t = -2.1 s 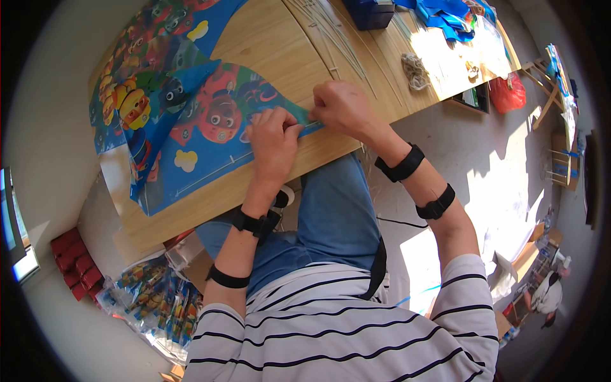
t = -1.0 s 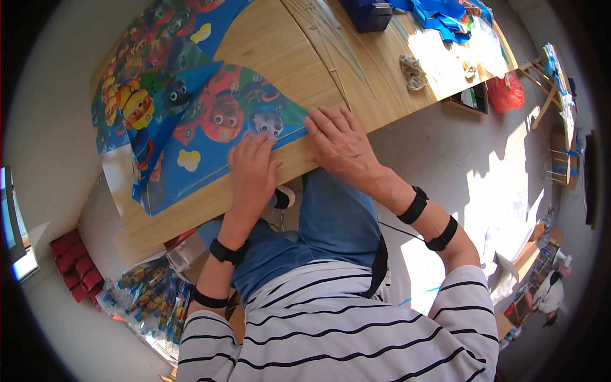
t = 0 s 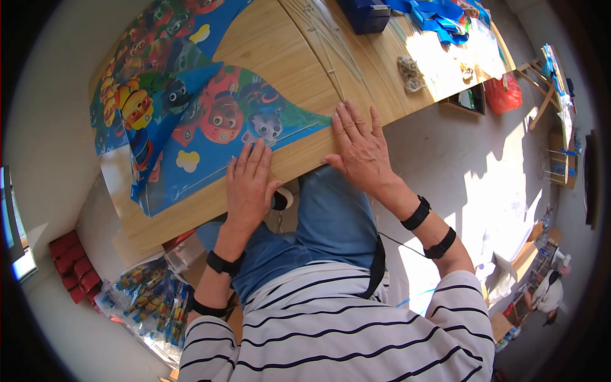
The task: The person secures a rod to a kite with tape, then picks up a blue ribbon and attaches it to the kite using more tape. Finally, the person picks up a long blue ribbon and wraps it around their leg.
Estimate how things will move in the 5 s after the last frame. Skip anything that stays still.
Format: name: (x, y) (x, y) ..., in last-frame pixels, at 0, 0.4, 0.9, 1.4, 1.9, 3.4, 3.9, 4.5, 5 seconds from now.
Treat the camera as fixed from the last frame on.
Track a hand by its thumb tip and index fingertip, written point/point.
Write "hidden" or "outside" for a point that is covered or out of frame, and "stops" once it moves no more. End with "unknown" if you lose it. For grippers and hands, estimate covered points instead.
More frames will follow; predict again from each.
right hand: (326, 162)/(335, 116) (323, 157)/(331, 116) (319, 154)/(326, 113) (305, 165)/(306, 122) (248, 203)/(225, 163) (344, 102)/(352, 73) outside/(383, 4) (389, 12)/(388, 14) (382, 18)/(383, 19)

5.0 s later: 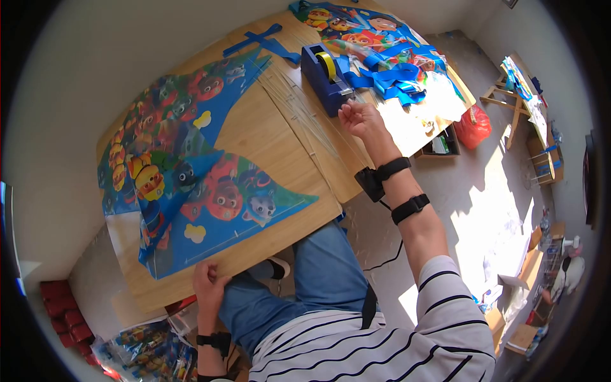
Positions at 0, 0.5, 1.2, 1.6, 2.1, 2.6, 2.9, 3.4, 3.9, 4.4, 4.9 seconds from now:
piece of clear tape: (348, 101) (346, 116) (235, 234) stops
left hand: (227, 281)/(215, 269) (226, 280)/(214, 268) (256, 271)/(246, 257) (256, 268)/(245, 254) (261, 265)/(248, 252) (263, 266)/(249, 248) stops
right hand: (348, 101)/(349, 101) (345, 118)/(345, 118) (235, 226)/(234, 224) (235, 226)/(233, 225) (237, 224)/(232, 219) (244, 226)/(244, 220) (238, 219)/(239, 215) (352, 93)/(358, 91) (345, 83)/(349, 88) (356, 98)/(354, 101) (345, 102)/(347, 103)

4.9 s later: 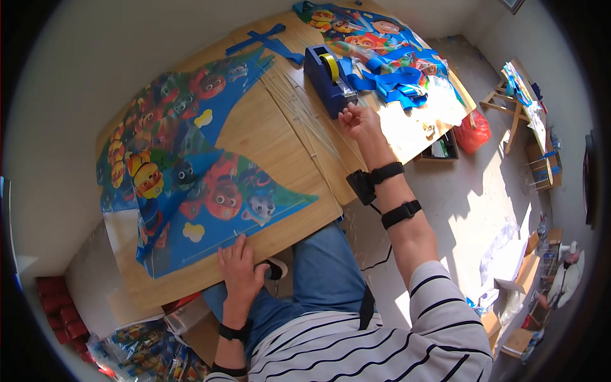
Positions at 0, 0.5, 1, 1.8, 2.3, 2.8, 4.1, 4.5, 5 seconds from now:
blue cartoon-print kite: (178, 193) (178, 193) (178, 193) (178, 193) (178, 193) (178, 193) (177, 225) (74, 248) (134, 167)
piece of clear tape: (350, 104) (266, 176) (227, 234) (232, 236) (231, 235) (234, 233) hidden hidden hidden
left hand: (266, 268)/(251, 250) (265, 273)/(252, 256) (252, 281)/(238, 267) (249, 271)/(236, 258) (252, 269)/(238, 255) (253, 270)/(237, 250) (211, 323)/(197, 314) (142, 327)/(112, 315) (121, 283)/(101, 259)
right hand: (348, 104)/(349, 105) (262, 175)/(267, 177) (226, 227)/(228, 227) (229, 229)/(228, 225) (230, 230)/(228, 218) (233, 218)/(232, 213) (220, 249)/(210, 249) unknown

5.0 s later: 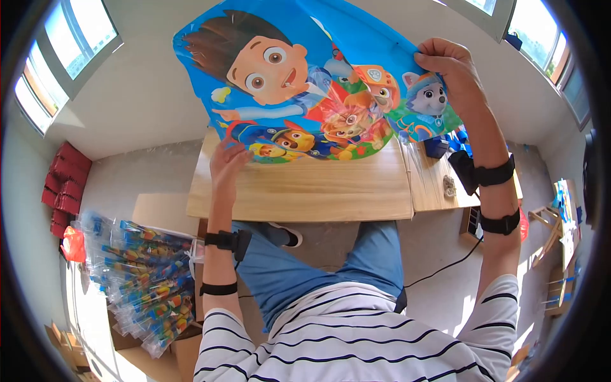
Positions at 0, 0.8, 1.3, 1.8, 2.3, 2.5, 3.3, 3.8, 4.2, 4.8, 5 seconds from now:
blue cartoon-print kite: (310, 100) (308, 92) (286, 130) (282, 156) (283, 161) (283, 165) (285, 169) (283, 160) (282, 153) stops
left hand: (250, 156)/(229, 136) (196, 128)/(195, 120) (160, 121)/(158, 121) (207, 105)/(207, 103) (202, 103)/(205, 100) (199, 103)/(201, 98) (236, 163)/(229, 142) (276, 178)/(266, 151) (276, 175)/(270, 150) (300, 182)/(292, 153) (300, 181)/(293, 153)
right hand: (417, 56)/(416, 54) (502, 21)/(499, 19) (428, 90)/(429, 90) (384, 149)/(385, 150) (382, 151)/(382, 153) (381, 150)/(381, 152) (377, 152)/(378, 153) (388, 170)/(389, 166) (387, 184)/(390, 179) (409, 110)/(414, 98) (409, 109)/(414, 102)

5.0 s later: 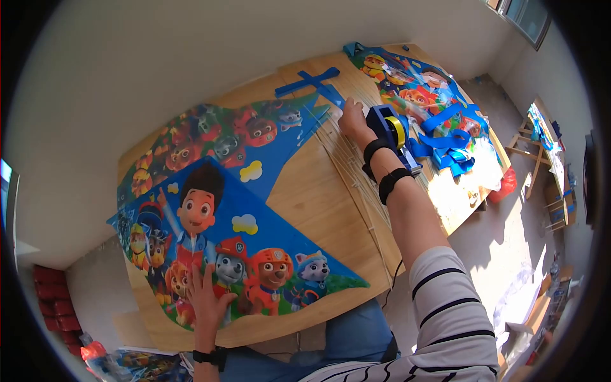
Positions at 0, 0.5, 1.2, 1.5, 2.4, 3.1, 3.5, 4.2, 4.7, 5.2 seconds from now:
bunch of blue ribbons: (329, 93) (331, 96) (243, 265) (249, 290) (263, 339) (261, 339) (273, 335) (330, 284) (331, 294) (309, 313)
single blue ribbon strip: hidden hidden hidden hidden hidden hidden hidden (188, 340) (166, 284) (197, 347)
left hand: (234, 297)/(210, 267) (232, 299)/(209, 266) (275, 334)/(249, 302) (288, 377)/(275, 358) outside outside outside (136, 310)/(136, 313) (199, 271)/(188, 257) (302, 375)/(284, 372)
right hand: (344, 119)/(349, 104) (349, 110)/(349, 107) (269, 324)/(268, 317) (272, 369)/(269, 362) outside outside outside (327, 347)/(323, 341) (328, 341)/(322, 335) (305, 365)/(300, 359)

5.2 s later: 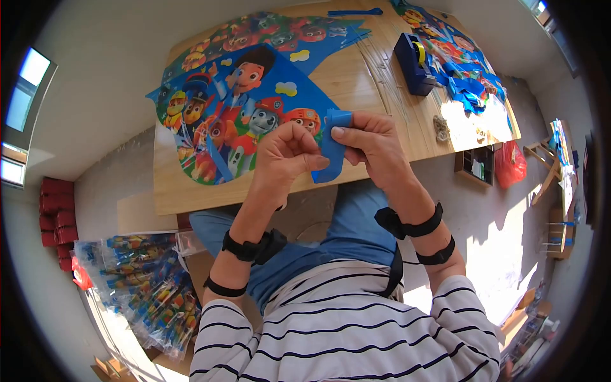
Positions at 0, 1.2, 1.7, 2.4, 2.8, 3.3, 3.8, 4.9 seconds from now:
bunch of blue ribbons: (333, 143) (373, 128) (360, 130) (344, 130) (344, 138) (344, 135) (349, 136) (387, 121)
single blue ribbon strip: hidden (265, 133) (264, 133) (253, 98) stops
single blue ribbon strip: hidden hidden hidden hidden hidden hidden (326, 129) (277, 142)
left hand: (325, 160)/(311, 146) (229, 91)/(222, 91) (231, 89)/(224, 86) (337, 141)/(329, 125) (329, 131)/(315, 126) (326, 132)/(324, 125) (331, 138)/(321, 122) (248, 114)/(252, 120)
right hand: (336, 130)/(331, 129) (375, 119)/(371, 117) (363, 119)/(357, 115) (345, 123)/(341, 120) (346, 127)/(343, 124) (349, 123)/(346, 120) (350, 126)/(345, 123) (385, 103)/(376, 110)

